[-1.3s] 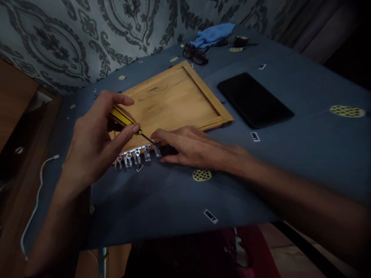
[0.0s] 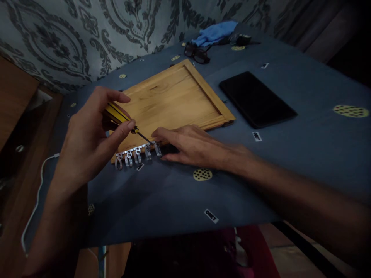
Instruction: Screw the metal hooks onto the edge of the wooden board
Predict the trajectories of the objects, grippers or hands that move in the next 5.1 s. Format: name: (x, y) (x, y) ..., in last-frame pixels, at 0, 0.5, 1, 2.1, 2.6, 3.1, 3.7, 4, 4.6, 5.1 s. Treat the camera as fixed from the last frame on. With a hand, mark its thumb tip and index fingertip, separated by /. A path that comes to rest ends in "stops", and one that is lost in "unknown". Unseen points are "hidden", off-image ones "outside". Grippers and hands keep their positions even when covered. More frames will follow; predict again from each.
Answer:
yellow and black screwdriver: (125, 119) (130, 121) (133, 124) (132, 122) (122, 118) (130, 122) (131, 123) (138, 129) (129, 124) (132, 124)
left hand: (138, 125)/(130, 103) (143, 126)/(134, 103) (146, 128)/(137, 111) (147, 121)/(135, 106) (133, 120)/(123, 96) (137, 126)/(134, 104) (140, 126)/(137, 108) (142, 135)/(147, 117) (137, 131)/(137, 107) (142, 125)/(142, 106)

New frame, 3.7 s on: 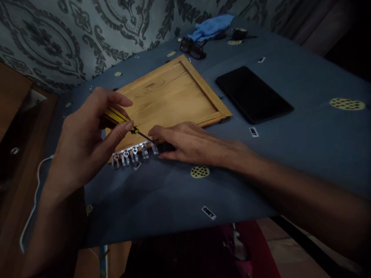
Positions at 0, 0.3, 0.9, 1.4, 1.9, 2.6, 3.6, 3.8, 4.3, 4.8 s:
yellow and black screwdriver: (125, 121) (133, 128) (123, 123) (126, 122) (126, 121) (128, 121) (125, 120) (124, 118) (123, 119) (127, 120)
left hand: (134, 124)/(131, 106) (137, 133)/(141, 115) (131, 130)/(131, 105) (136, 124)/(136, 103) (140, 121)/(126, 92) (140, 121)/(130, 99) (134, 122)/(132, 102) (131, 123)/(129, 99) (129, 123)/(128, 98) (136, 117)/(131, 105)

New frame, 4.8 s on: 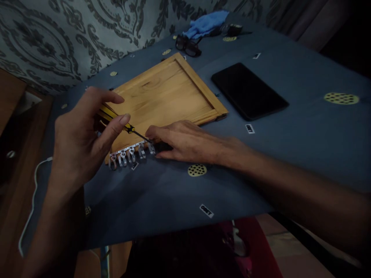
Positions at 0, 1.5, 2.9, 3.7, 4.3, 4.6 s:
left hand: (129, 117)/(123, 105) (126, 122)/(117, 94) (129, 123)/(122, 103) (126, 122)/(121, 103) (128, 121)/(118, 104) (126, 120)/(117, 103)

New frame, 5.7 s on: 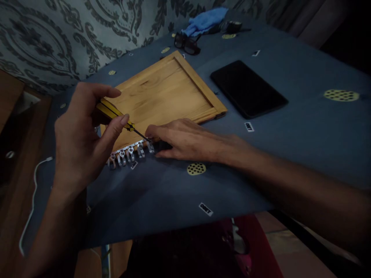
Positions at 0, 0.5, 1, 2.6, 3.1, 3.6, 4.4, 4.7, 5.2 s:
yellow and black screwdriver: (121, 117) (120, 118) (112, 115) (120, 119) (114, 118) (109, 117) (118, 119) (119, 120) (120, 122)
left hand: (131, 117)/(120, 95) (132, 121)/(119, 96) (122, 118)/(104, 93) (126, 123)/(121, 101) unknown

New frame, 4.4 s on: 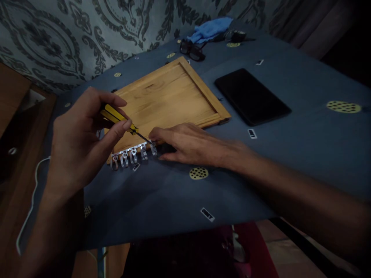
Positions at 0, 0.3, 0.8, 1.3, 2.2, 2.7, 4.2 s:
left hand: (130, 122)/(125, 105) (132, 122)/(127, 108) (133, 127)/(133, 113) unknown

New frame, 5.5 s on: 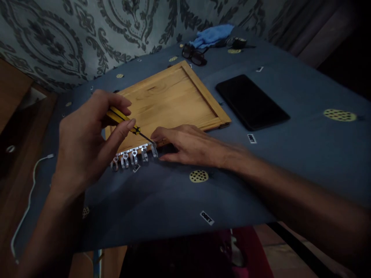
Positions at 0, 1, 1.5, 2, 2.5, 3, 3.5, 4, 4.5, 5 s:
yellow and black screwdriver: (128, 122) (131, 123) (126, 122) (119, 119) (126, 121) (126, 123) (127, 123) stops
left hand: (132, 121)/(132, 108) (141, 121)/(135, 107) (131, 124)/(130, 98) (127, 120)/(118, 98) (134, 120)/(127, 103) (133, 122)/(126, 105) (134, 120)/(128, 108) (136, 120)/(128, 108) (133, 123)/(141, 112) (135, 125)/(137, 112)

